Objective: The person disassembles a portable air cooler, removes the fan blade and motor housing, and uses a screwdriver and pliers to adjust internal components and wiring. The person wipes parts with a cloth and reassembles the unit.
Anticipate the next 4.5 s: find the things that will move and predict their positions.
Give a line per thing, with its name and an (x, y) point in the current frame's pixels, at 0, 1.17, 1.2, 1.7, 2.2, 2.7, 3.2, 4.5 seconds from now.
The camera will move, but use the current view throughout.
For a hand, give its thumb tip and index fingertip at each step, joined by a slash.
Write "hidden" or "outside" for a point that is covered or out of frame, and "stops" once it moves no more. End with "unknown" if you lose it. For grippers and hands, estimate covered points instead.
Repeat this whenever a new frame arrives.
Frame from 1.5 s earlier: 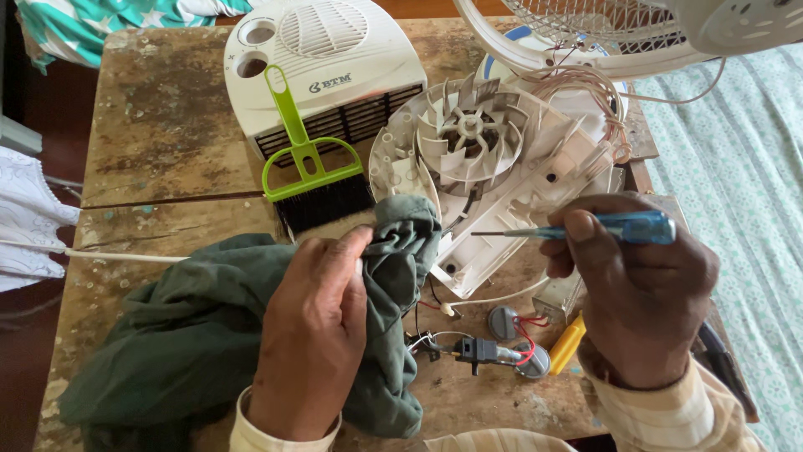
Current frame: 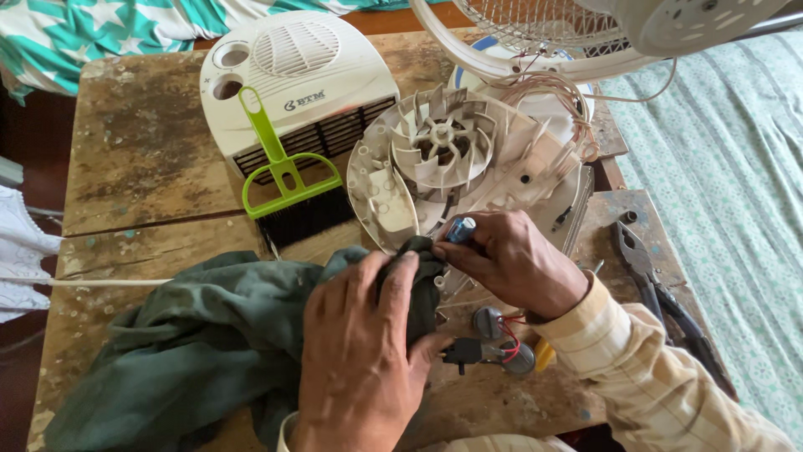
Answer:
small blue screwdriver: (459, 231) (469, 232) (467, 235) (458, 258) (455, 245) (459, 246) (461, 247) (506, 270)
left hand: (436, 329)/(410, 253) (401, 293)/(416, 261) (401, 293)/(415, 260) (393, 297)/(411, 261) (391, 300)/(415, 251) (407, 295)/(417, 265) (389, 297)/(415, 265) (249, 324)/(229, 289)
right hand: (440, 254)/(459, 255) (452, 249)/(466, 222) (452, 249)/(467, 225) (467, 259)/(458, 245) (457, 259)/(472, 253) (460, 251)/(442, 252) (466, 236)/(465, 242) (545, 292)/(531, 264)

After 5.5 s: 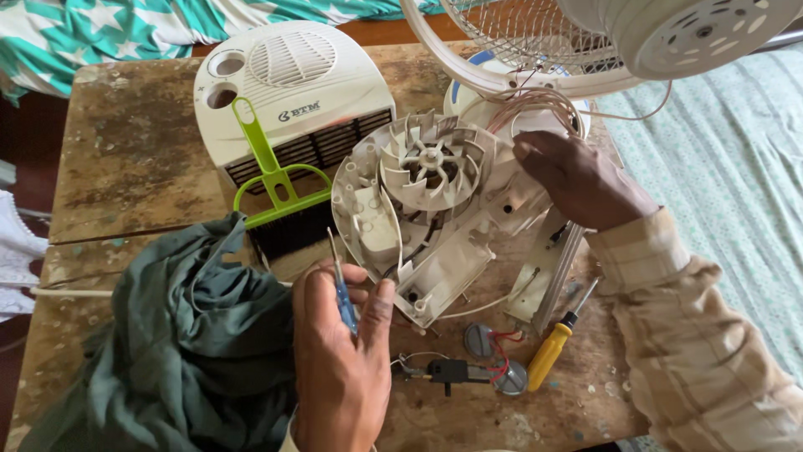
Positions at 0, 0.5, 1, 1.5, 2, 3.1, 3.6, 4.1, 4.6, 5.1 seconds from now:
small blue screwdriver: (341, 289) (353, 281) (351, 303) (359, 312) (362, 302) (399, 249) (404, 211) (420, 199) (363, 348) hidden
beige housing with fan blade: (439, 207) (441, 207) (449, 186) (456, 191) (442, 186) (478, 161) (492, 140) (507, 144) (509, 153) (509, 153)
metal heating element: (550, 274) (550, 274) (550, 274) (550, 274) (550, 274) (550, 274) (550, 274) (550, 274) (550, 274) (532, 314)
black switch with wires: (447, 372) (447, 372) (447, 372) (447, 372) (447, 372) (447, 372) (447, 372) (447, 372) (447, 372) (417, 333)
left hand: (386, 277)/(359, 276) (393, 297)/(367, 279) (399, 307)/(366, 294) (403, 317)/(363, 303) (405, 306)/(366, 290) (410, 273)/(390, 235) (401, 234)/(400, 202) (420, 231)/(419, 190) (383, 356)/(380, 311) (453, 362)/(463, 329)
right hand: (525, 155)/(526, 140) (541, 166)/(527, 162) (577, 183)/(563, 183) (577, 189)/(578, 188) (573, 185)/(583, 185) (592, 141)/(599, 122) (578, 165)/(588, 139) (595, 182)/(615, 146) (490, 355)/(489, 323) (556, 306)/(515, 253)

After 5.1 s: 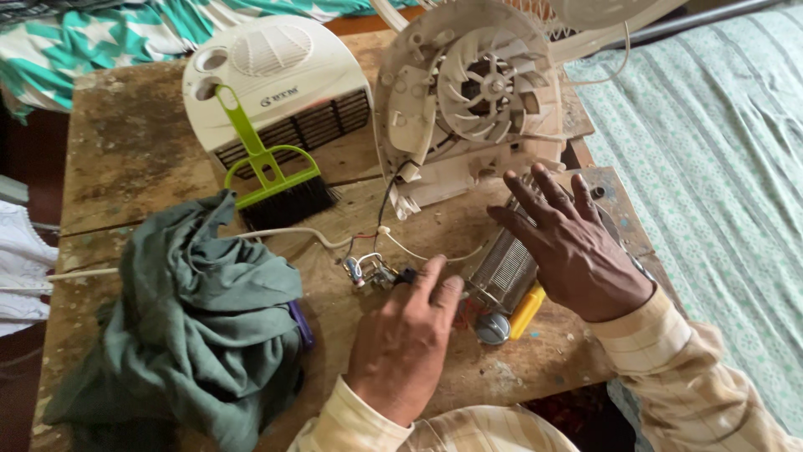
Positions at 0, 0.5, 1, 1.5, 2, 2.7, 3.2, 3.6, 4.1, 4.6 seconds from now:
dark green cloth: (194, 333) (194, 333) (194, 333) (194, 333) (194, 333) (232, 313) (160, 158) (299, 307) (343, 272) (325, 269)
small blue screwdriver: hidden hidden hidden (357, 283) (432, 270) (476, 273) (493, 268) (488, 238) (531, 238) (552, 224)
yellow-handled screwdriver: (528, 308) (528, 308) (528, 308) (528, 308) (528, 308) (528, 308) (528, 308) (528, 308) (528, 308) (551, 288)
metal heating element: (512, 257) (470, 270) (410, 330) (402, 324) (431, 325) stops
black switch with wires: (404, 279) (334, 260) (317, 253) (312, 245) (319, 247) (319, 247) (319, 247) (319, 247) hidden hidden
left hand: (442, 307)/(448, 276) (355, 296)/(359, 279) (302, 302)/(310, 296) (318, 290)/(323, 256) (407, 294)/(401, 247) (222, 218)/(184, 202) (238, 170)/(215, 164) (456, 235)/(440, 228) stops
right hand: (541, 256)/(496, 206) (493, 283)/(465, 218) (429, 362)/(411, 284) (392, 380)/(390, 273) (434, 304)/(426, 278) (484, 243)/(469, 253) (496, 247)/(482, 252) (494, 256)/(485, 241) (536, 255)/(534, 233) (565, 308)/(526, 291)

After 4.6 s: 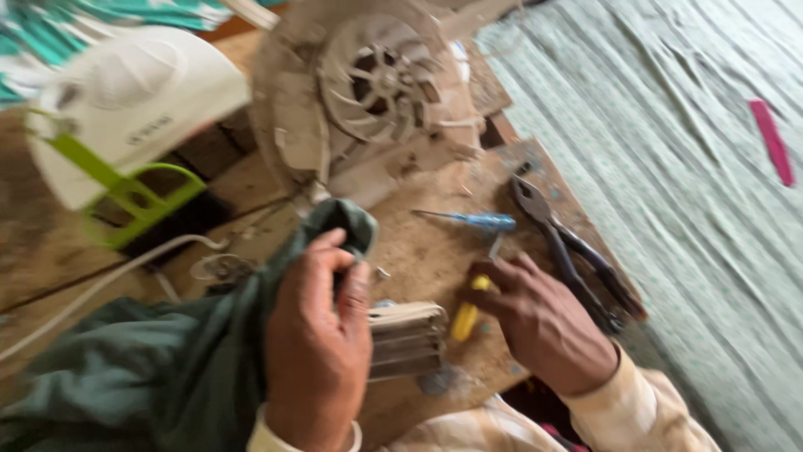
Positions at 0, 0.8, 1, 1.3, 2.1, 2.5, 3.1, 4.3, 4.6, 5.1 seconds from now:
dark green cloth: (176, 364) (68, 419) (181, 379) (163, 353) (229, 327) (258, 319) (282, 317) (317, 296) (324, 287) (303, 302)
yellow-handled screwdriver: (473, 301) hidden (393, 297) (385, 262) (366, 222) (358, 225) (373, 193) (466, 235) (488, 217) (399, 218)
left hand: (364, 268)/(347, 261) (342, 292)/(315, 256) (305, 226)/(265, 225) (325, 238)/(311, 239) (294, 192)/(263, 182) (309, 126)/(250, 88) (301, 128)/(263, 87) (301, 128)/(267, 88) (301, 127)/(266, 90) (297, 133)/(257, 92)
right hand: (505, 303)/(462, 294) (439, 302)/(432, 277) (389, 289)/(375, 262) (378, 280)/(369, 241) (361, 257)/(349, 220) (355, 253)/(344, 219) (357, 223)/(345, 196) (398, 281)/(390, 241) (397, 280)/(391, 233) (358, 251)/(351, 214)

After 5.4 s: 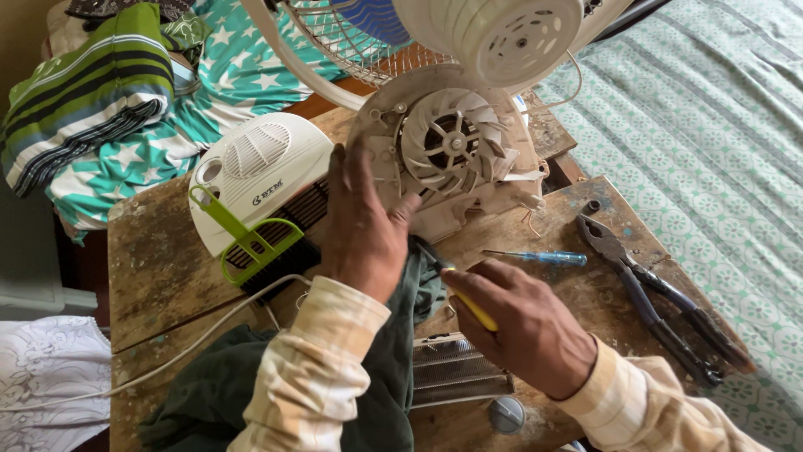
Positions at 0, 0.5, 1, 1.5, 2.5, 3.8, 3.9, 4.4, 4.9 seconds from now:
yellow-handled screwdriver: (464, 295) (467, 309) (447, 301) (453, 309) (430, 259) (484, 278) (469, 279) (438, 249) (424, 254)
left hand: (416, 201)/(358, 136) (406, 208)/(360, 137) (406, 206)/(365, 146) (406, 210)/(355, 157) (404, 215)/(357, 159) stops
right hand: (455, 310)/(444, 275) (461, 322)/(448, 286) (447, 315)/(430, 277) (450, 323)/(433, 282) (420, 268)/(413, 253) (474, 288)/(464, 266) (454, 286)/(446, 265) (425, 261)/(417, 245) (416, 287)/(417, 265)

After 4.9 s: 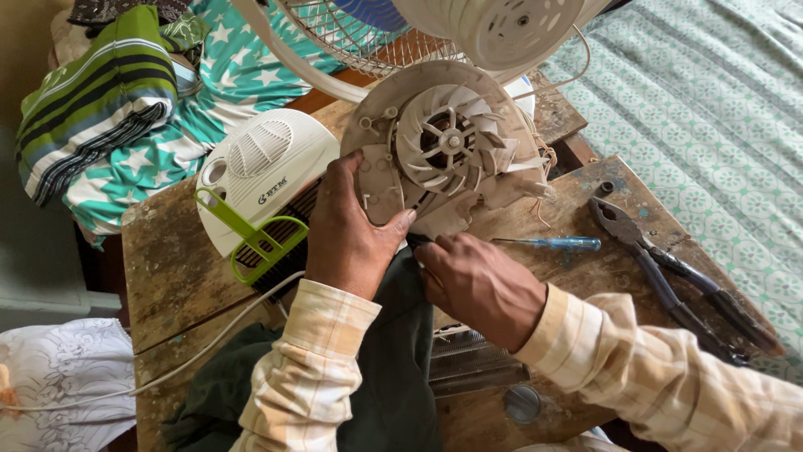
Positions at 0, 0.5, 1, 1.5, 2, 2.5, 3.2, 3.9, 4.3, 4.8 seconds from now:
dark green cloth: (383, 352) (385, 351) (387, 349) (386, 359) (381, 369) (384, 361) stops
yellow-handled screwdriver: (432, 248) (417, 253) (465, 227) (509, 278) (595, 333) (549, 322) (457, 279) (434, 256) (425, 260) (438, 230)
right hand: (425, 283)/(425, 260) (421, 287)/(417, 263) (456, 229)/(445, 229) (505, 290)/(482, 277) (592, 351)/(567, 315) (544, 335)/(528, 307) (444, 286)/(435, 260) (427, 269)/(416, 245) (415, 270)/(407, 251) (431, 240)/(424, 227)

